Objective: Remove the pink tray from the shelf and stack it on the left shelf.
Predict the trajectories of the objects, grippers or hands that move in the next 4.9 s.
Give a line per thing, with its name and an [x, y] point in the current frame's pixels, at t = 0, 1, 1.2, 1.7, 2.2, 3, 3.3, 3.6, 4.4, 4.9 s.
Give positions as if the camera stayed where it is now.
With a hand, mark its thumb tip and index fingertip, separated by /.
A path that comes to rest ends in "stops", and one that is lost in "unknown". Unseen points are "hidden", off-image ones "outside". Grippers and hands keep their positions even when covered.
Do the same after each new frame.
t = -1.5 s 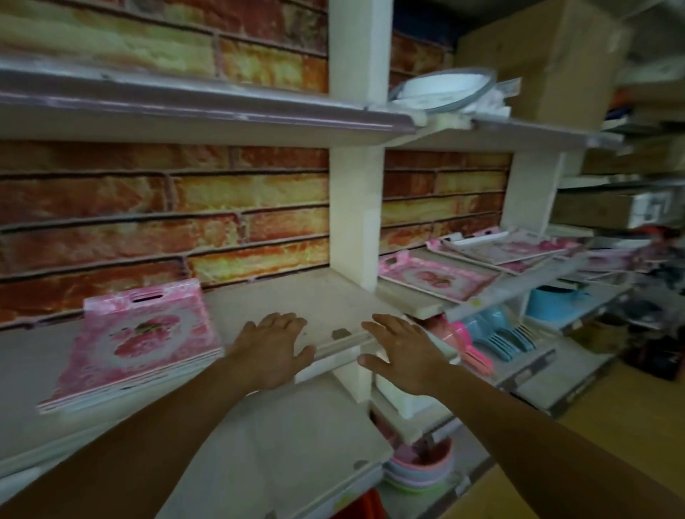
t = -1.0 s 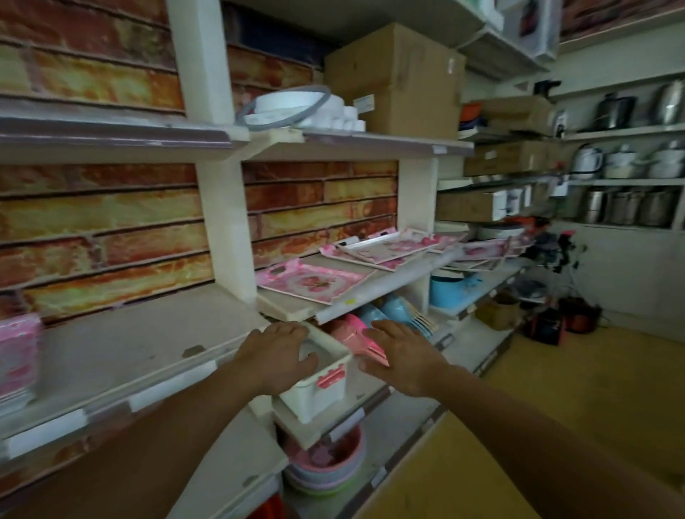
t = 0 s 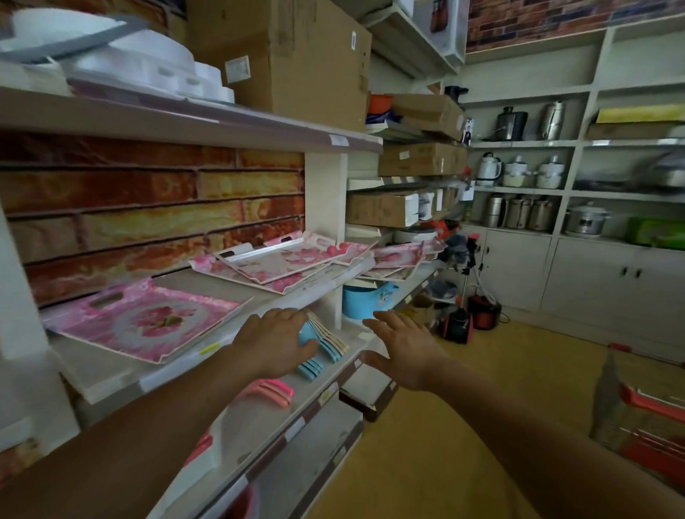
pink floral tray: [155, 319] [155, 319] [155, 319] [155, 319] [160, 321] [186, 311] [177, 322] [117, 369] hidden hidden
left hand: [319, 337]/[309, 308] [268, 313]/[244, 298] [240, 318]/[213, 301] [215, 338]/[193, 323] [190, 338]/[184, 335] [221, 327]/[216, 325] [228, 338]/[219, 338] [198, 397]/[186, 393] unknown
right hand: [360, 350]/[364, 314] [303, 310]/[291, 286] [275, 308]/[260, 290] [234, 318]/[217, 300] [235, 312]/[221, 318] [268, 298]/[255, 303] [269, 304]/[258, 310] [246, 332]/[232, 344] outside unknown

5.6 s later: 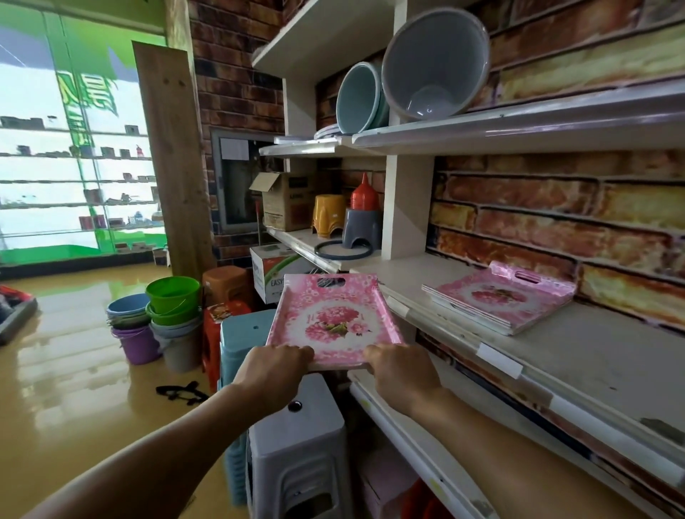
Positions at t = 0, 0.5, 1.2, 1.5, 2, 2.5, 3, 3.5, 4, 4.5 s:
pink floral tray: [333, 322] [344, 277] [437, 258] [462, 262] [473, 273] stops
left hand: [302, 360]/[310, 354] [312, 303]/[321, 300] [410, 271]/[414, 271] [431, 272]/[440, 273] [445, 282]/[455, 282] [449, 290]/[450, 290] [450, 301]/[456, 293] [450, 302]/[458, 294] [449, 304]/[455, 296] [445, 307]/[446, 299]
right hand: [374, 360]/[368, 362] [375, 307]/[366, 307] [461, 286]/[453, 285] [486, 291]/[477, 289] [492, 303]/[489, 299] [481, 304]/[488, 306] [472, 305]/[485, 306] [481, 331]/[482, 320] [482, 336]/[477, 321] [473, 334]/[473, 319]

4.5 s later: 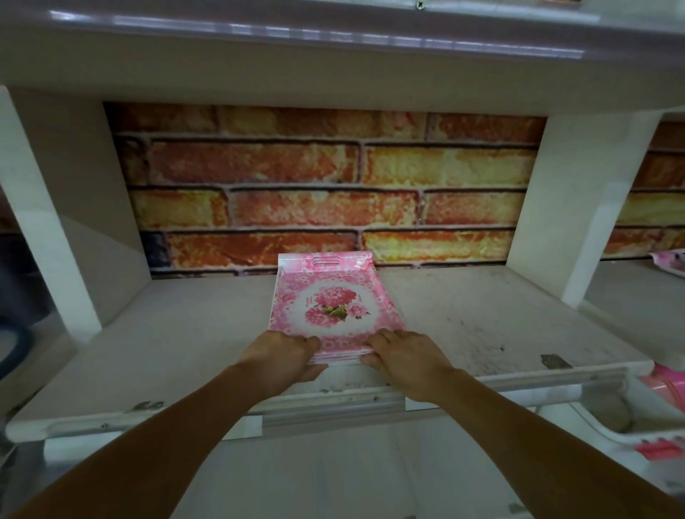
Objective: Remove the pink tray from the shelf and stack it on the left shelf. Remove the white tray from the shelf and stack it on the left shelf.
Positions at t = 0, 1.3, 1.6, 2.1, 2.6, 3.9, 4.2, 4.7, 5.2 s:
pink floral tray: [332, 305] hidden hidden hidden hidden hidden hidden hidden [346, 298]
left hand: [318, 370]/[303, 355] outside outside outside outside outside outside outside outside
right hand: [381, 384]/[373, 365] outside outside outside outside outside outside outside outside

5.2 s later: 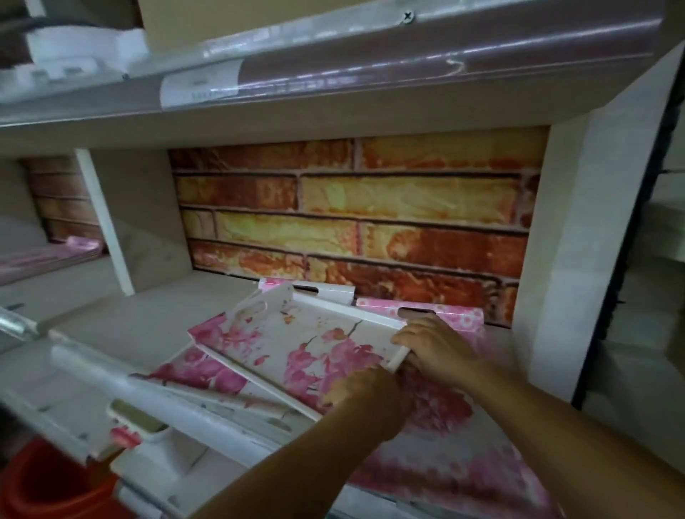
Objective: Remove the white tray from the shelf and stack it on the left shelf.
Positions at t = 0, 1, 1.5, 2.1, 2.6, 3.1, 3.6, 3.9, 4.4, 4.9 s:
white tray with pink orchids: [300, 345] [271, 325] [134, 336] outside outside outside outside outside outside outside
left hand: [389, 388]/[370, 376] [311, 379]/[311, 365] [98, 433]/[122, 401] outside outside outside outside outside outside outside
right hand: [412, 367]/[397, 351] [373, 350]/[376, 350] [239, 382]/[234, 380] outside outside outside outside outside outside outside

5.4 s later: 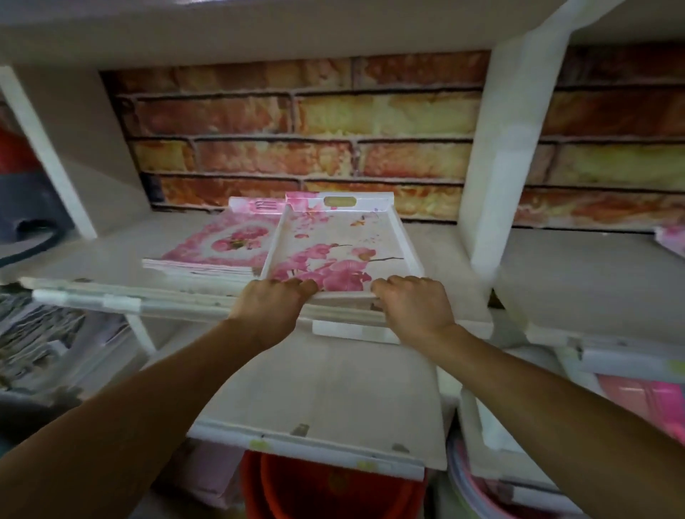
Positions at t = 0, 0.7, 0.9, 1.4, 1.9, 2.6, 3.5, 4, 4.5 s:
white tray with pink orchids: [339, 244] [367, 259] [369, 259] [370, 259] [368, 252] stops
left hand: [292, 289]/[320, 271] [316, 294]/[340, 278] [319, 293]/[341, 280] [321, 291]/[342, 279] [347, 300]/[352, 271] [618, 397]/[625, 347] outside outside outside
right hand: [396, 322]/[387, 311] [403, 322]/[395, 312] [402, 315]/[396, 309] [400, 311]/[394, 304] [408, 316]/[410, 290] outside unknown

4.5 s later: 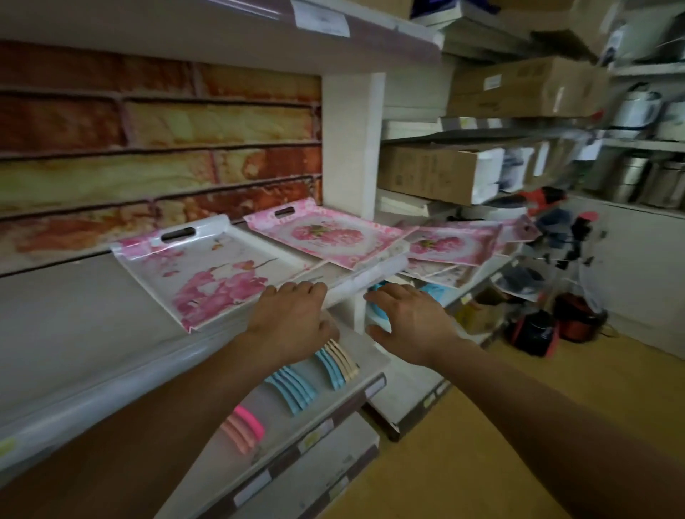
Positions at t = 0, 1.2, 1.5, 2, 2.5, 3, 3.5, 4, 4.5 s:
white tray with pink orchids: [212, 273] [215, 272] [216, 273] [219, 273] [170, 305] outside hidden hidden hidden
left hand: [330, 316]/[322, 288] [248, 303]/[240, 292] [235, 300]/[237, 290] [236, 305]/[235, 290] [229, 350]/[221, 336] outside unknown
right hand: [367, 326]/[366, 291] [296, 281]/[282, 264] [289, 280]/[285, 280] [301, 276]/[292, 279] [311, 313]/[305, 309] [234, 408]/[236, 406] unknown

